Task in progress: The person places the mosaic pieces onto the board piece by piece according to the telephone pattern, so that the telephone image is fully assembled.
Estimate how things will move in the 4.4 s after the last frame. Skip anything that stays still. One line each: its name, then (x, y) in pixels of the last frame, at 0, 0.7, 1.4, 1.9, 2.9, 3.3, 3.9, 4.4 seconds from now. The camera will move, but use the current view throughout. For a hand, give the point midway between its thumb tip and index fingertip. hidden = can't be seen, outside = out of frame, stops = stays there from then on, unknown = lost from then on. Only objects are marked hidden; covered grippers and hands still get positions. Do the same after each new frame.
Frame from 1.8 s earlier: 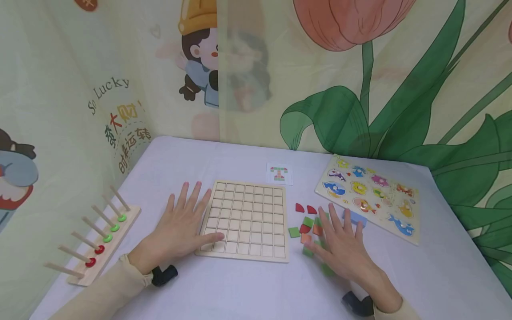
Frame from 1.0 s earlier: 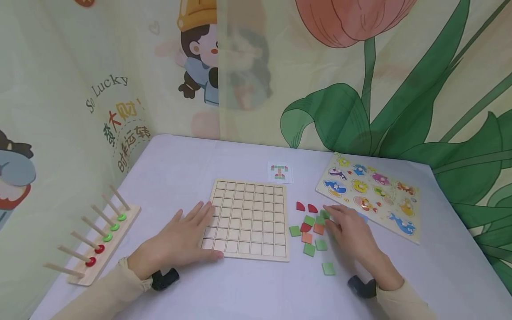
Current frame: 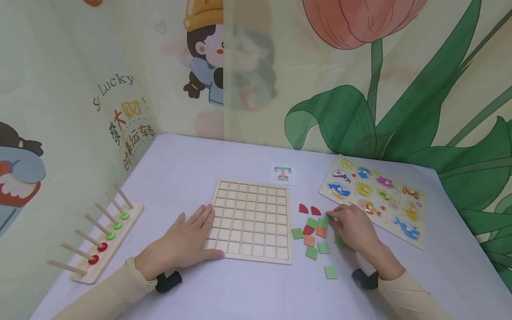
green square tile: (329, 217) (329, 213) (282, 210) (271, 208) stops
right hand: (328, 220) (326, 216) (281, 211) (269, 208) (276, 205) (297, 207) stops

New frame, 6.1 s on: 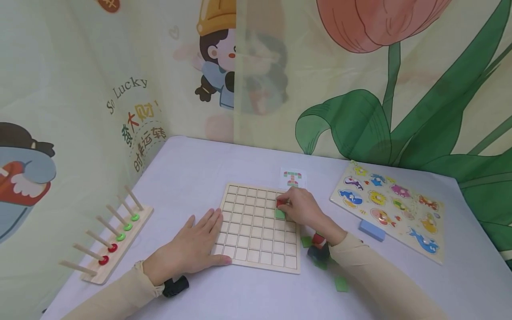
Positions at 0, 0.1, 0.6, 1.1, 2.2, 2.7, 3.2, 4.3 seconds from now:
green square tile: hidden hidden hidden hidden hidden (333, 231) (332, 233) (292, 208)
right hand: (275, 205) (275, 205) (276, 204) (275, 204) (323, 222) (332, 234) (332, 236) (291, 209)

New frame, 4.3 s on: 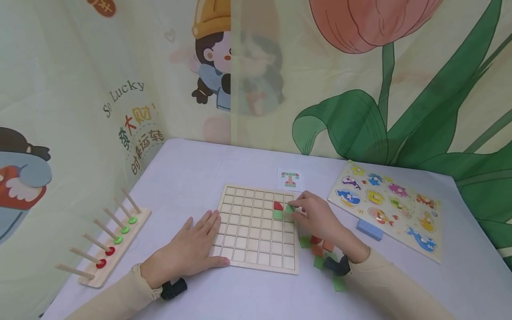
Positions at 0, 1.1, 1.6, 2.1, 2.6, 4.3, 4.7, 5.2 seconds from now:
green square tile: (290, 208) (267, 204) stops
green square tile: hidden hidden hidden hidden hidden (319, 232) (317, 228) (289, 217)
right hand: (289, 209) (266, 207) (267, 205) (266, 204) (277, 204) (318, 233) (315, 230) (286, 219)

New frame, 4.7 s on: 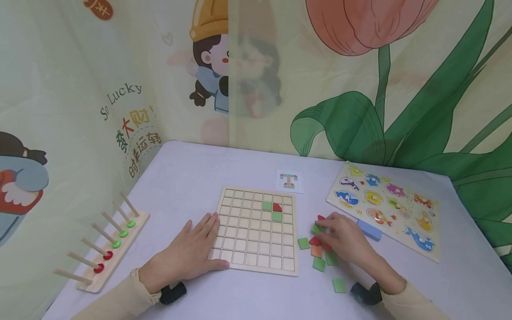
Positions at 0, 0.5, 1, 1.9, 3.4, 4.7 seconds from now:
green square tile: (316, 229) (287, 218) (264, 206) (257, 205) stops
right hand: (314, 231) (285, 220) (262, 206) (254, 206) (314, 224) (300, 245)

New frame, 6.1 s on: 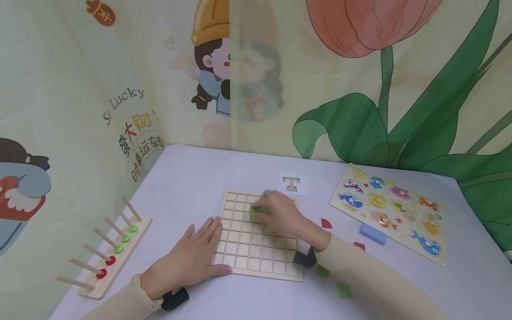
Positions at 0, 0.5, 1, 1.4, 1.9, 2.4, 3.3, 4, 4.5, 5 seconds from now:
red quarter-circle tile: (326, 223) (326, 223) (326, 223) (326, 223) (326, 223) (325, 223) (325, 223) (319, 225) (318, 225) (294, 214)
right hand: (251, 213) (246, 208) (246, 208) (246, 208) (260, 204) (306, 216) (321, 226) (319, 224) (315, 228) (292, 215)

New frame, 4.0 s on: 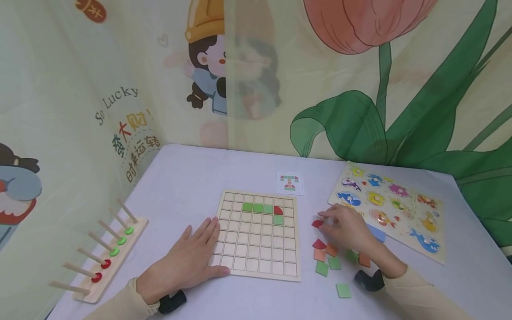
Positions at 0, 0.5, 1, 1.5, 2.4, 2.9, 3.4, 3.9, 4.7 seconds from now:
red quarter-circle tile: (318, 224) (316, 225) (292, 214) (260, 204) (237, 206) stops
right hand: (317, 223) (313, 227) (291, 215) (258, 207) (235, 209) (235, 209) (236, 207) (252, 202) (316, 223)

